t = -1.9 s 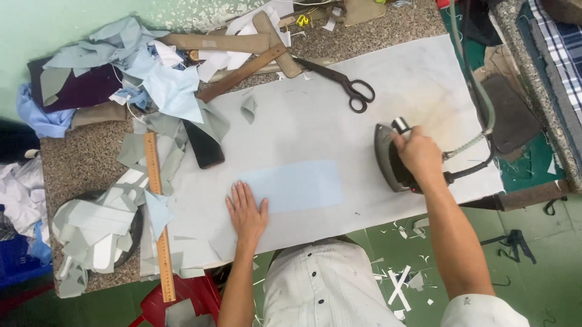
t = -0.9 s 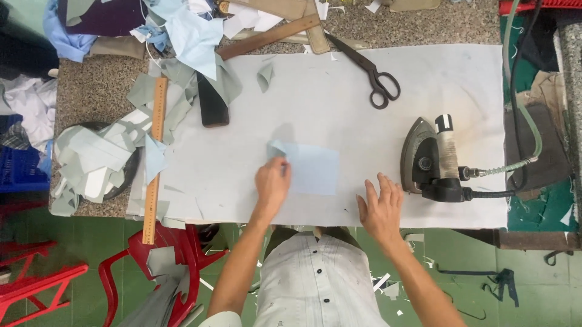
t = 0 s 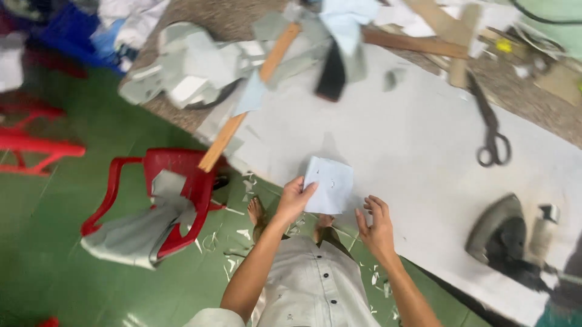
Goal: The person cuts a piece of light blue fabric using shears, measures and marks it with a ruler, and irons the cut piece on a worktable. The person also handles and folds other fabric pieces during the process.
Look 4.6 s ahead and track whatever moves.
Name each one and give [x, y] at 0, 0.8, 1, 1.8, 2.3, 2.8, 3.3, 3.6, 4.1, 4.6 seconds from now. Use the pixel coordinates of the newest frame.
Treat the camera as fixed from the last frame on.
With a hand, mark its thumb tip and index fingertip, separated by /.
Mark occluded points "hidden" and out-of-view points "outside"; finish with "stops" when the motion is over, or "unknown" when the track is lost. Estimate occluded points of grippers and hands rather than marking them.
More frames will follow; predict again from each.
light blue rectangular fabric piece: [328, 186] [178, 192] [177, 189] [177, 189] [177, 189] [177, 189] [177, 189] hidden hidden hidden
stack of grey and white collar pieces: [191, 71] [191, 71] [191, 71] [190, 76] [184, 111] [108, 189] [161, 210] [156, 186] [172, 183] [172, 183]
left hand: [315, 184]/[315, 182] [166, 209]/[165, 212] [167, 192]/[167, 192] [198, 93]/[190, 103] [186, 108]/[190, 116] [99, 187]/[93, 188] [132, 213]/[138, 210] [141, 201]/[139, 204] [164, 205]/[161, 205] [331, 165]/[331, 151]
right hand: [357, 211]/[366, 200] [193, 197]/[190, 185] [205, 149]/[208, 145] [192, 57]/[194, 44] [182, 112]/[192, 109] [134, 163]/[137, 149] [147, 191]/[158, 178] [140, 186]/[152, 171] [196, 194]/[203, 179] [424, 209]/[431, 200]

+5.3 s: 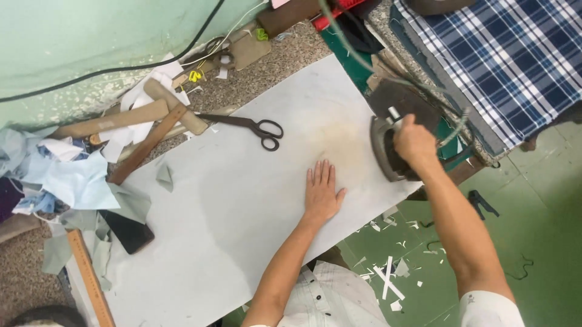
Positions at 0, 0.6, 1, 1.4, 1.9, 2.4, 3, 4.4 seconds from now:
steam iron: [394, 147] [399, 117] hidden hidden hidden hidden hidden hidden
long light blue fabric scrap: [84, 182] [84, 182] [84, 182] [93, 173] [166, 237] [156, 220] outside outside
bunch of grey-green fabric scraps: [96, 227] [96, 227] [96, 227] [96, 227] [96, 227] [174, 183] [150, 180] outside
left hand: [346, 187]/[333, 167] [316, 200]/[308, 180] [181, 293]/[166, 286] [152, 309]/[119, 312] [99, 264]/[82, 258] [147, 249]/[139, 237] outside outside
right hand: [397, 136]/[406, 126] [335, 123]/[340, 105] [187, 219]/[182, 205] [122, 194]/[140, 191] [229, 270]/[234, 269] [186, 165]/[193, 175] [123, 203]/[142, 180] outside

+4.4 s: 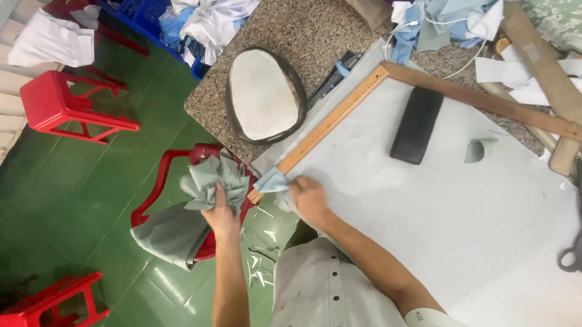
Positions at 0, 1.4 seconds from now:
bunch of grey-green fabric scraps: [216, 182] [242, 199]
small curled grey scrap: [478, 150] [469, 161]
black tailor's shears: [573, 245] [579, 221]
left hand: [222, 180]/[213, 176] [463, 174]/[467, 167]
right hand: [285, 200]/[287, 187] [539, 249]/[569, 240]

